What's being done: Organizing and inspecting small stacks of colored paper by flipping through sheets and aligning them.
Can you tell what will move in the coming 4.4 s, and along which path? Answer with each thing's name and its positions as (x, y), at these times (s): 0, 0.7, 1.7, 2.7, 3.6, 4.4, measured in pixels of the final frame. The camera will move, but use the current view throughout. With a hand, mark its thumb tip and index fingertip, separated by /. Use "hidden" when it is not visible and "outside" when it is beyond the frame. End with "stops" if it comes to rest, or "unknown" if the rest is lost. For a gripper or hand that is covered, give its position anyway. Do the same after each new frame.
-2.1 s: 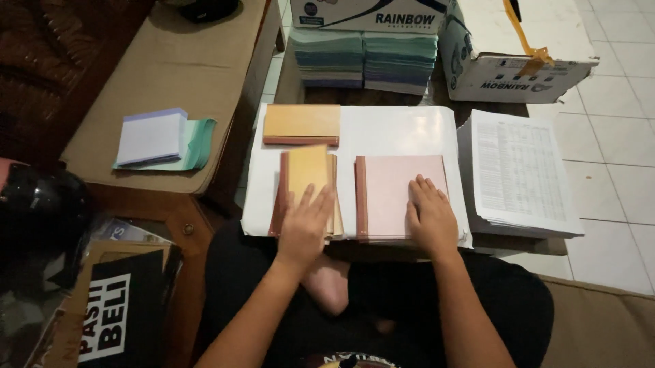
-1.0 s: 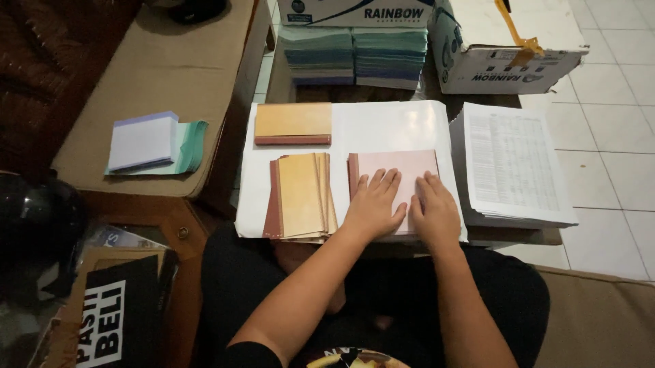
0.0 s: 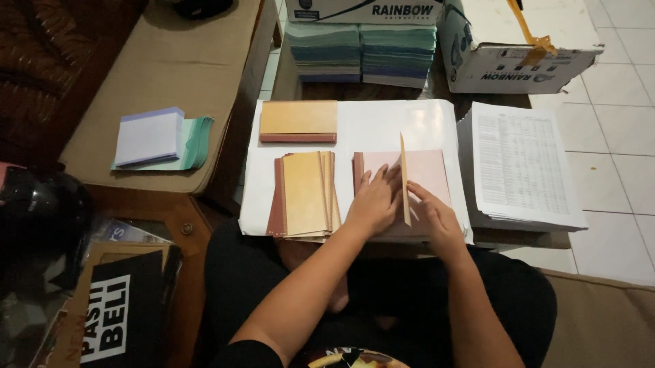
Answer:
yellow and pink paper sheet with red edge: (403, 187) (388, 187) (384, 193) stops
left hand: (405, 191)/(408, 176) (381, 182)/(375, 150) (398, 171)/(400, 151) (408, 166)/(403, 150) (402, 163)/(403, 149) (411, 154)/(402, 136)
right hand: (426, 198)/(407, 185) (405, 202)/(401, 186) (410, 222)/(399, 193) (411, 232)/(408, 198) (412, 218)/(408, 190) (412, 212)/(411, 185)

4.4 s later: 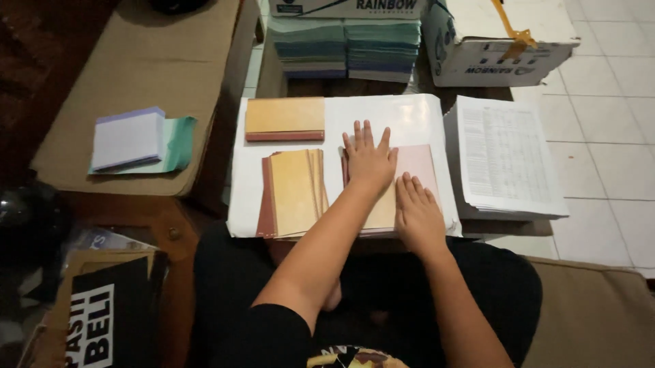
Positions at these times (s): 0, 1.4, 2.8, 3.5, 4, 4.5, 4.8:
yellow and pink paper sheet with red edge: (374, 190) (288, 192) stops
yellow and pink paper sheet with red edge: (414, 166) (414, 166) (397, 186) (380, 182) (371, 186) stops
left hand: (397, 150)/(387, 132) (342, 224)/(345, 204) (393, 182)/(391, 177) (382, 182)/(383, 183) (375, 182)/(353, 145) (379, 190)/(378, 163) (385, 185)/(381, 160)
right hand: (400, 207)/(398, 181) (393, 199)/(399, 177) (417, 207)/(412, 188) (422, 199)/(425, 180) (397, 213)/(388, 186) (396, 199)/(386, 171) (393, 180)/(383, 153)

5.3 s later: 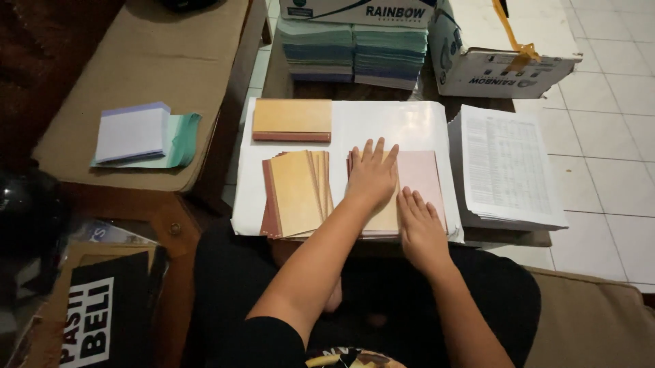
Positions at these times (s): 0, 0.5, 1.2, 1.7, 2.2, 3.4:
yellow and pink paper sheet with red edge: (376, 192) (376, 192) (377, 194) (374, 193) (363, 208) (305, 192)
left hand: (395, 165)/(399, 149) (389, 166)/(391, 147) (388, 165)/(390, 147) (396, 175)/(399, 153) (368, 241)/(386, 217) (267, 313)/(266, 320)
right hand: (405, 226)/(398, 195) (399, 201)/(396, 176) (397, 184)/(391, 159) (403, 202)/(405, 181) (403, 200)/(403, 183) (397, 202)/(402, 179)

